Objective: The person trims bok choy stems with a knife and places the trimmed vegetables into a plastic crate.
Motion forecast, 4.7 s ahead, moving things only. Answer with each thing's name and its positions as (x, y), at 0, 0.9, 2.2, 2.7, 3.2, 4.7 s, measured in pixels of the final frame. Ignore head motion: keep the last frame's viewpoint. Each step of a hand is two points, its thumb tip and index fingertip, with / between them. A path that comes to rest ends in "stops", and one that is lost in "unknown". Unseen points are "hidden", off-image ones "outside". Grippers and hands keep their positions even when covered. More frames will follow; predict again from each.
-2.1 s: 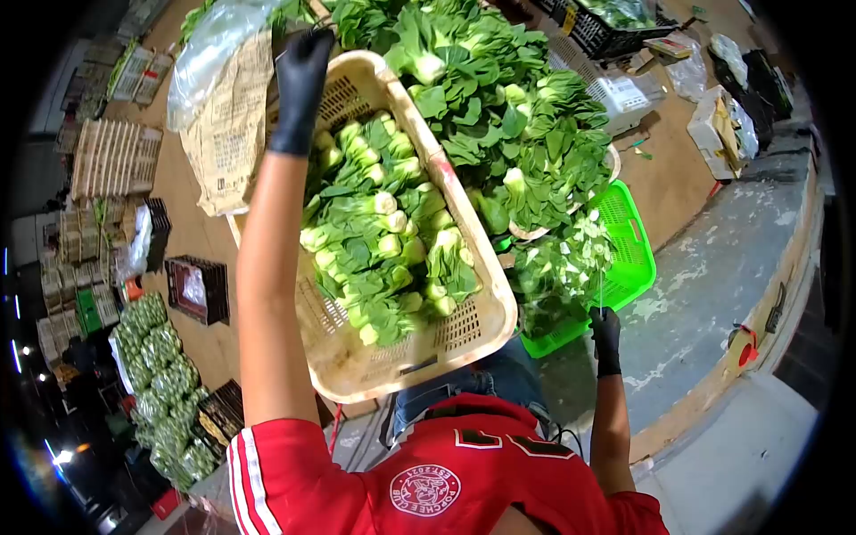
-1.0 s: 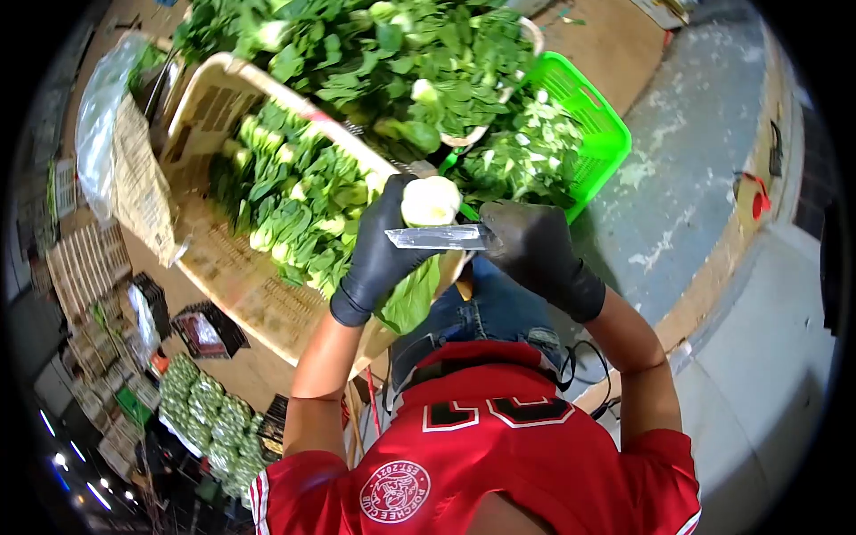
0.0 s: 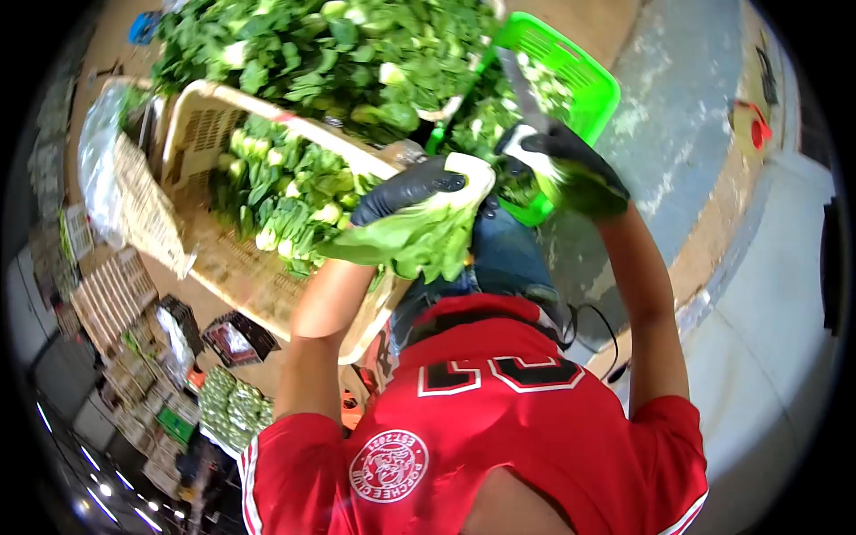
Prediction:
kitchen knife: (522, 94) (520, 123) (575, 151) (491, 115) (519, 111) (553, 173)
bok choy head: hidden (277, 176) (503, 184) (399, 228) hidden hidden
left hand: (461, 174)/(480, 173) (286, 167)/(274, 157) (516, 199)/(512, 153) (384, 172)/(409, 148) (153, 136)/(155, 130) (509, 210)/(497, 166)
right hand: (519, 147)/(516, 147) (517, 147)/(525, 136) (556, 187)/(558, 162) (499, 161)/(495, 149) (518, 143)/(516, 134) (552, 190)/(559, 191)

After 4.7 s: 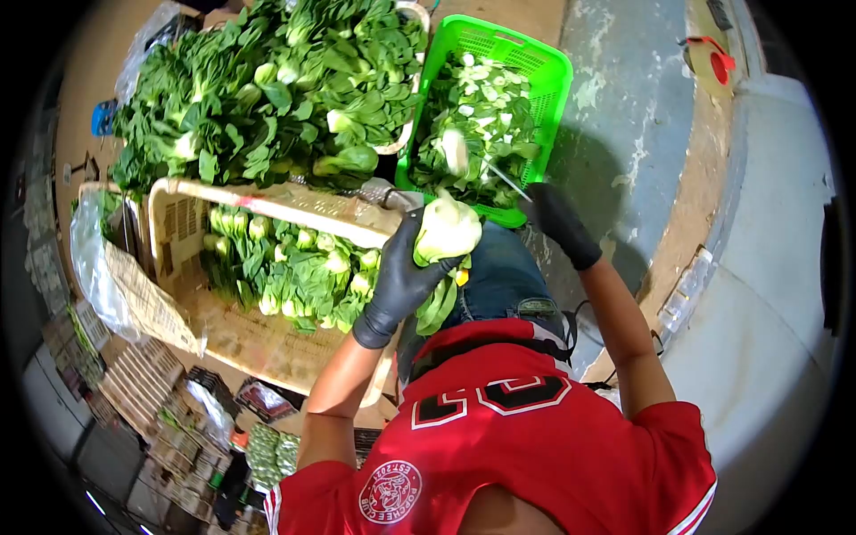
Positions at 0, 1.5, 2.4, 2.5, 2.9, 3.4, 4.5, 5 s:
kitchen knife: (511, 185) (493, 127) (380, 278) (421, 263) (544, 205) (545, 147) (418, 189) (421, 264)
bok choy head: hidden hidden (351, 263) (391, 249) (481, 229) (517, 203) hidden hidden
bok choy head: hidden hidden hidden hidden hidden hidden (319, 270) (397, 251)
left hand: (459, 253)/(437, 211) (171, 234)/(174, 229) (372, 282)/(332, 248) (410, 271)/(377, 234) (500, 243)/(479, 204) (506, 210)/(484, 172) (329, 278)/(310, 259) (416, 274)/(376, 230)
right hand: (513, 204)/(522, 201) (490, 157)/(491, 140) (403, 258)/(403, 249) (444, 251)/(449, 239) (534, 218)/(538, 209) (534, 197)/(534, 166) (415, 216)/(420, 221) (446, 258)/(456, 246)

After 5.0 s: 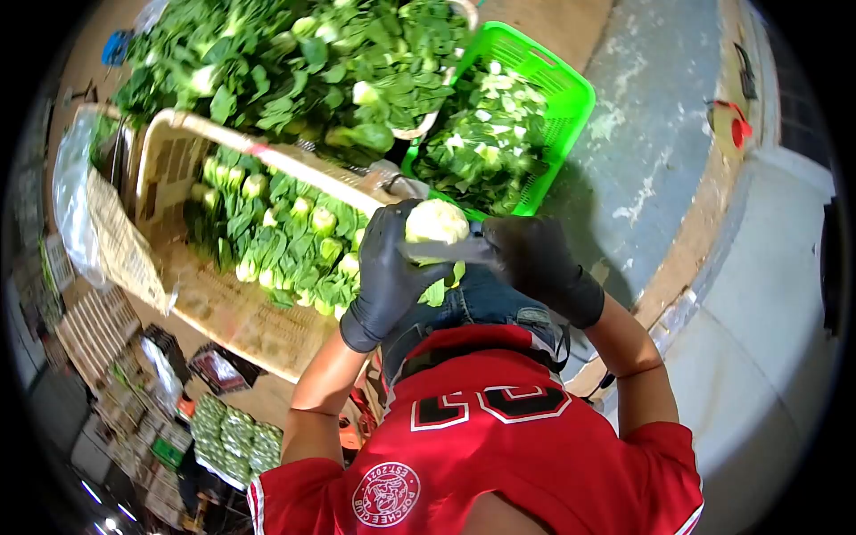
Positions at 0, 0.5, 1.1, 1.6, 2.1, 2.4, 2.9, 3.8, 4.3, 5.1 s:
kitchen knife: (455, 250) (560, 180) (552, 131) (516, 136) (397, 251) (460, 235) (513, 196) (521, 144) (410, 267) (520, 197)
bok choy head: (436, 231) (509, 239) (117, 108) hidden hidden hidden hidden hidden hidden hidden
bok choy head: hidden hidden hidden (323, 252) (347, 243) (443, 231) (473, 218) hidden hidden hidden
bok choy head: hidden hidden hidden hidden hidden hidden hidden (331, 266) (348, 268) (506, 215)
left hand: (448, 260)/(420, 205) (522, 228)/(510, 193) (95, 144)/(121, 114) (323, 252)/(313, 249) (361, 261)/(334, 232) (459, 251)/(436, 219) (490, 240)/(467, 185) (335, 270)/(327, 251) (361, 285)/(333, 250) (513, 247)/(494, 190)
right hand: (482, 249)/(494, 239) (542, 213)/(548, 181) (542, 156)/(539, 157) (510, 156)/(513, 144) (421, 249)/(431, 237) (484, 242)/(497, 228) (502, 224)/(499, 190) (512, 161)/(519, 154) (429, 262)/(439, 252) (511, 234)/(531, 187)

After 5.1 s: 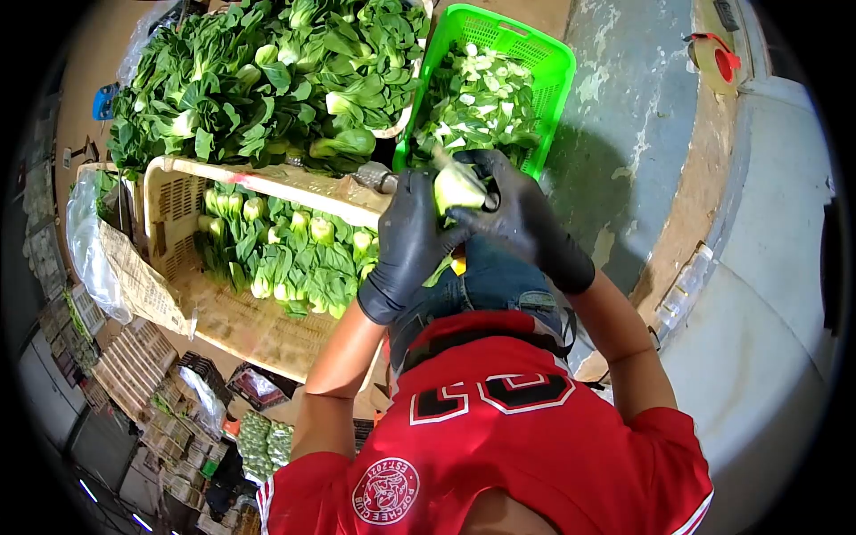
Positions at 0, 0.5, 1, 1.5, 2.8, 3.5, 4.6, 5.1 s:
kitchen knife: (461, 174) (486, 136) (454, 137) (454, 156) (536, 164) (430, 124) (413, 128) (503, 117)
bok choy head: (456, 195) (367, 221) (89, 157) hidden hidden hidden hidden hidden
bok choy head: hidden hidden hidden (354, 278) (454, 208) (436, 203) (304, 252) hidden
left hand: (472, 226)/(437, 172) (361, 173)/(381, 162) (87, 227)/(102, 191) (357, 277)/(349, 269) (471, 218)/(449, 178) (407, 191)/(426, 172) (300, 249)/(301, 209) (184, 256)/(179, 250)
right hand: (460, 214)/(472, 161) (478, 152)/(477, 132) (450, 153)/(457, 143) (454, 174)/(458, 170) (510, 213)/(514, 179) (441, 157)/(420, 119) (422, 148)/(416, 140) (503, 137)/(501, 124)

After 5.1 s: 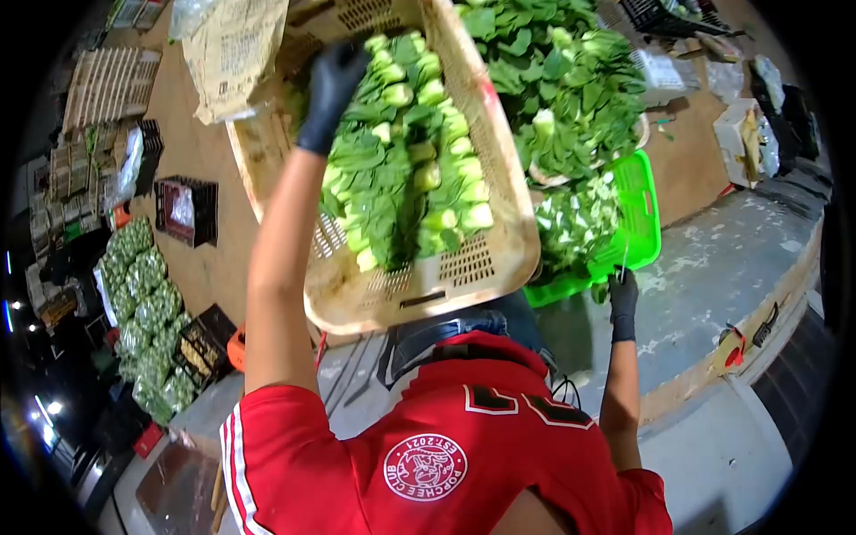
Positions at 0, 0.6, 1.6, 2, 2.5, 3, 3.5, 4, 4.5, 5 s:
kitchen knife: (623, 265) (605, 284) (660, 287) (645, 318) (642, 321) (663, 279) (608, 98) (543, 294) (610, 321) (646, 321)
bok choy head: (440, 221) (446, 220) (609, 297) (620, 308) (620, 320) hidden hidden hidden hidden hidden
bok choy head: hidden hidden hidden hidden hidden (492, 255) (450, 236) (479, 249) (620, 323) (625, 338)
left hand: (367, 62)/(365, 50) (450, 228)/(447, 207) (620, 318)/(628, 277) (627, 333)/(636, 299) (625, 343)/(636, 310) (587, 266)/(587, 235) (442, 244)/(444, 226) (472, 256)/(478, 225) (609, 342)/(622, 306) (645, 329)/(635, 315)
right hand: (611, 274)/(617, 266) (594, 292)/(595, 289) (632, 318)/(649, 293) (642, 329)/(650, 331) (624, 328)/(627, 321) (636, 288)/(646, 278) (582, 99)/(587, 91) (553, 303)/(562, 307) (614, 330)/(616, 331) (626, 341)/(640, 323)

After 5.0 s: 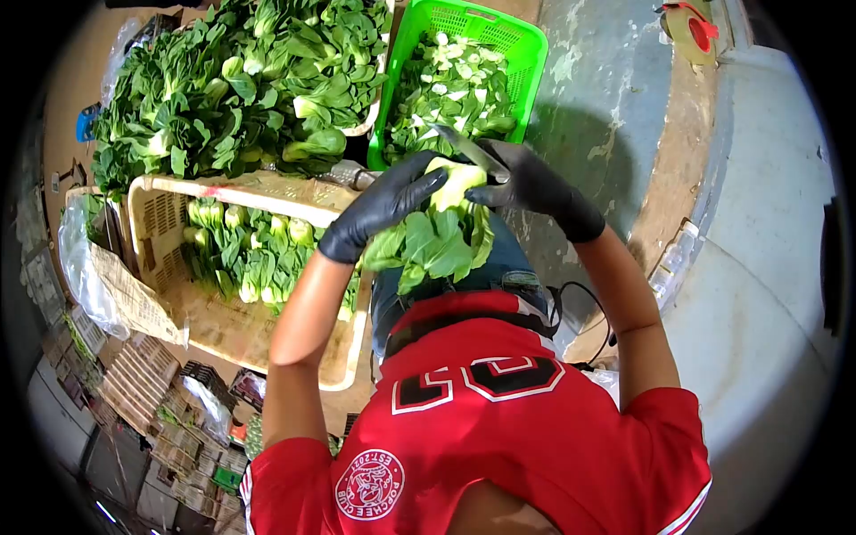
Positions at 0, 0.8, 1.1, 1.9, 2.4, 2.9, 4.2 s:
kitchen knife: (473, 152) (470, 125) (500, 123) (520, 159) (452, 147) (474, 179) (493, 143)
bok choy head: (444, 211) (442, 210) (428, 190) (328, 186) hidden hidden hidden
bok choy head: (352, 213) (352, 213) (352, 213) (352, 213) (352, 213) (335, 203) (401, 206)
left hand: (448, 179)/(450, 167) (439, 180)/(458, 166) (451, 204)/(436, 149) (301, 165)/(312, 150) (201, 259)/(198, 255) (355, 213)/(342, 202) (429, 236)/(378, 174)
right hand: (471, 200)/(474, 161) (471, 166)/(491, 173) (491, 154)/(513, 145) (515, 173)/(523, 179) (451, 164)/(466, 171) (467, 192)/(481, 202) (498, 161)/(506, 165)

